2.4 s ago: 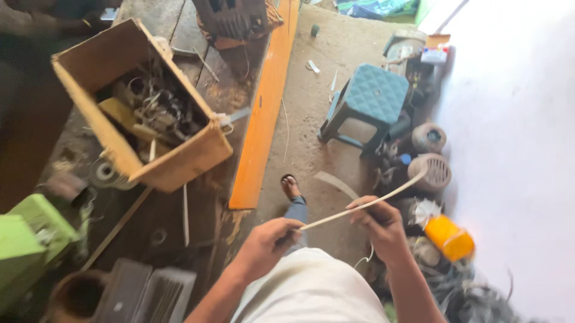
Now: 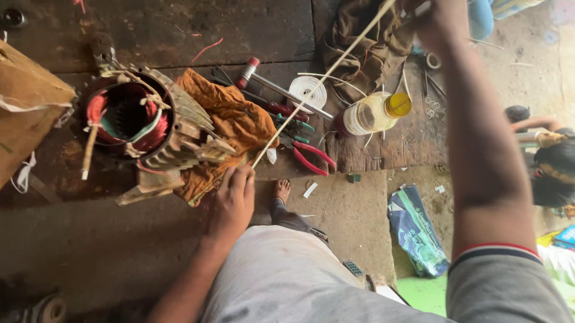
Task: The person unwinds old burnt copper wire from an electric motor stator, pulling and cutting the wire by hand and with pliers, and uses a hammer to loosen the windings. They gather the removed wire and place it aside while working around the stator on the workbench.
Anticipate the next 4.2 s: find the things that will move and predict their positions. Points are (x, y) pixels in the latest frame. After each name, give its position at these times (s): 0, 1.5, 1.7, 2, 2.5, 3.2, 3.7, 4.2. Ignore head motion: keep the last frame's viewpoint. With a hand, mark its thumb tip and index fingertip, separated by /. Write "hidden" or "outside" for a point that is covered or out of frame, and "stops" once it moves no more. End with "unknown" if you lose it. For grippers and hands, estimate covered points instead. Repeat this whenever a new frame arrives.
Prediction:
long cream insulation sleeve: (322, 81) (279, 54) stops
short white wire: hidden hidden (407, 201) (282, 233) (275, 87) (265, 110) (260, 107) (286, 94)
left hand: (252, 177)/(249, 168) (175, 246)/(174, 237) (149, 239)/(148, 230) (131, 225)/(130, 217) (102, 222)/(101, 215) (124, 255)/(121, 247) (156, 254)/(154, 248) (152, 246)/(151, 239)

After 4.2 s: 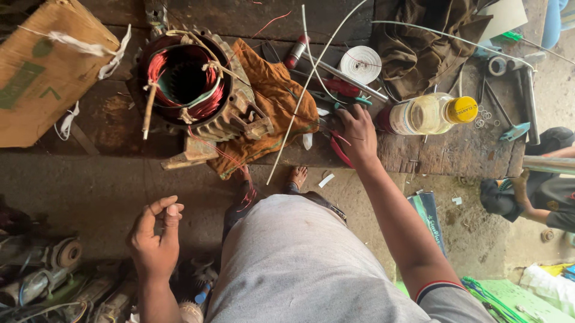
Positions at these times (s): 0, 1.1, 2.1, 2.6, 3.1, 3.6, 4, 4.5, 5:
dark-handled knife: hidden hidden hidden hidden (351, 126) (324, 174) (165, 246) (191, 196) (161, 168)
thin copper lead wire: hidden hidden hidden hidden hidden hidden (150, 158) (126, 145) (125, 156)
thin copper lead wire: hidden hidden hidden hidden hidden hidden (58, 132) outside outside
left hand: (174, 206)/(173, 199) (139, 180)/(140, 173) (174, 199)/(175, 191) (200, 227)/(199, 218) (198, 179)/(175, 170) (180, 166)/(166, 159) (139, 95)/(139, 91) (135, 153)/(141, 154) (122, 181)/(119, 177)
right hand: (333, 117)/(335, 107) (343, 120)/(337, 101) (336, 120)/(338, 104) (340, 119)/(347, 109) (344, 131)/(353, 114) (326, 186)/(326, 163) (157, 228)/(141, 209) (188, 199)/(190, 180) (163, 171)/(180, 176)

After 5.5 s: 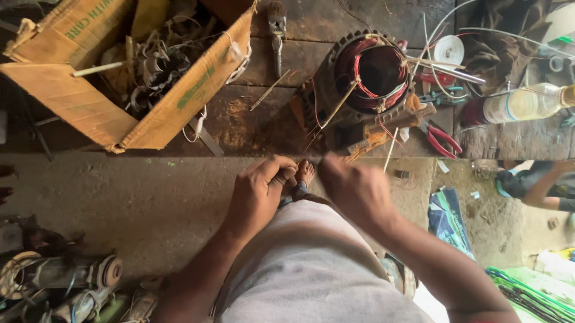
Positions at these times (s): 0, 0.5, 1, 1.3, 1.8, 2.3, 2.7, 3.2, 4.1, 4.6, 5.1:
dark-handled knife: (322, 161) (310, 168) (327, 133) (323, 133) (324, 146) (303, 162) (325, 138) (324, 139) (319, 125) (321, 125) (315, 128)
thin copper lead wire: (311, 144) (311, 143) (306, 140) (303, 141) (316, 143) (302, 138) (305, 138) (302, 138) (299, 135) (303, 138) (299, 135)
left hand: (290, 169)/(290, 166) (294, 172)/(295, 167) (282, 169)/(284, 156) (281, 170)/(285, 157) (300, 169)/(301, 166) (271, 168)/(279, 152) (272, 169)/(282, 156) (278, 163)/(279, 158) (273, 162)/(279, 151) (280, 164)/(280, 158) (273, 161)/(278, 158)
right hand: (330, 161)/(338, 161) (317, 172)/(326, 172) (330, 167)/(324, 135) (332, 172)/(318, 145) (331, 169)/(325, 145) (320, 169)/(314, 148) (331, 166)/(323, 146) (331, 164)/(324, 164) (323, 167)/(317, 133) (324, 168)/(317, 137) (326, 164)/(320, 164)

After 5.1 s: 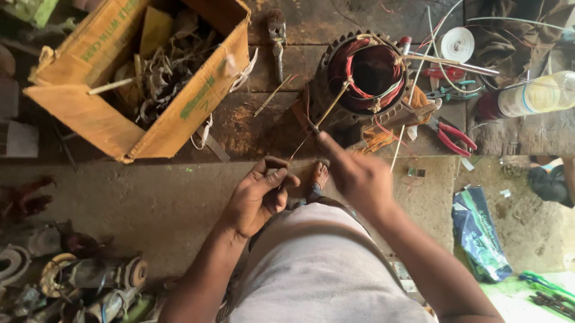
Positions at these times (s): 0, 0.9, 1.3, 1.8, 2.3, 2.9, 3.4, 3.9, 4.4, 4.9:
dark-handled knife: (321, 135) (325, 144) (311, 145) (331, 139) (300, 157) (319, 143) (303, 154) (297, 161) (298, 164) (321, 133)
thin copper lead wire: (302, 144) (301, 141) (295, 142) (314, 143) (298, 138) (297, 141) (299, 137) (298, 138) (303, 141) (297, 136)
left hand: (278, 170)/(283, 167) (283, 170)/(284, 161) (269, 180)/(278, 166) (291, 164)/(289, 150) (269, 172)/(276, 155) (268, 171)/(274, 161) (270, 163)/(277, 150) (270, 172)/(274, 156) (280, 167)/(283, 161) (267, 165)/(275, 149)
right hand: (333, 171)/(327, 171) (338, 172)/(323, 144) (323, 172)/(311, 141) (345, 166)/(339, 134) (318, 182)/(310, 145) (328, 175)/(319, 145) (334, 174)/(318, 140) (321, 177)/(308, 146) (322, 185)/(313, 152) (326, 171)/(319, 135)

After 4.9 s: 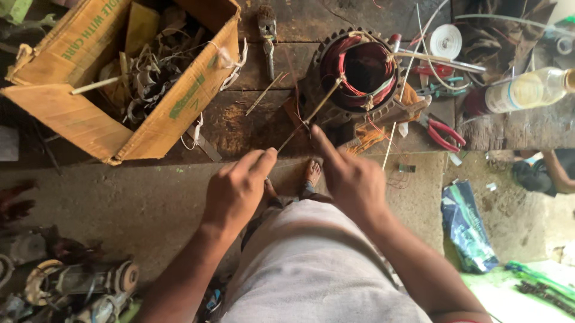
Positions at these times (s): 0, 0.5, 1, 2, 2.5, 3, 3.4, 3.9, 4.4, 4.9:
dark-handled knife: (314, 133) (318, 133) (317, 136) (287, 160) (290, 166) (336, 130) (284, 158) (282, 163) (321, 129) (308, 130)
left hand: (261, 167)/(269, 150) (272, 161)/(274, 158) (267, 168)/(275, 157) (262, 170)/(268, 154) (264, 167)/(266, 159) (279, 159)/(277, 153) (263, 171)/(268, 159) (260, 167)/(263, 161) (273, 162)/(272, 157) (261, 170)/(266, 159)
right hand: (320, 172)/(312, 135) (325, 170)/(315, 147) (327, 170)/(314, 153) (314, 175)/(299, 148) (321, 180)/(304, 154) (344, 160)/(336, 128) (313, 177)/(296, 142) (315, 181)/(299, 153) (329, 165)/(319, 139) (318, 169)/(306, 143)

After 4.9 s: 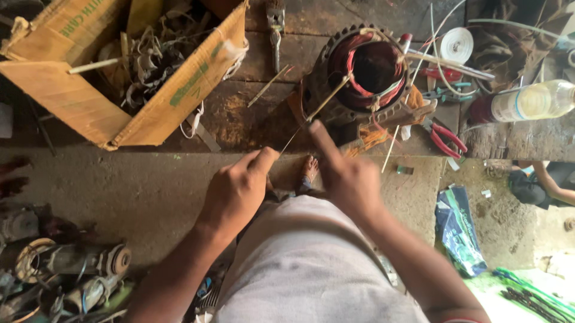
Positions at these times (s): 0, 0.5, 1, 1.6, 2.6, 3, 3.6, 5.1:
dark-handled knife: (314, 127) (322, 127) (303, 136) (301, 137) (382, 145) (326, 137) (297, 153) (303, 142)
thin copper lead wire: (292, 138) (309, 140) (295, 134) (294, 136) (312, 128) (318, 126) stops
thin copper lead wire: (302, 99) (302, 99) (302, 99) (302, 99) (326, 105) (301, 132) (294, 135) (292, 129)
left hand: (265, 165)/(270, 155) (282, 163)/(282, 157) (267, 165)/(271, 156) (268, 164)/(275, 153) (328, 126)/(321, 110) (283, 145)/(287, 132) (267, 163)/(272, 151) (268, 158)/(271, 151)
right hand: (321, 168)/(312, 141) (327, 168)/(324, 130) (317, 166)/(309, 132) (318, 167)/(307, 132) (376, 159)/(384, 126) (335, 165)/(331, 133) (324, 171)/(311, 147) (317, 165)/(308, 128)

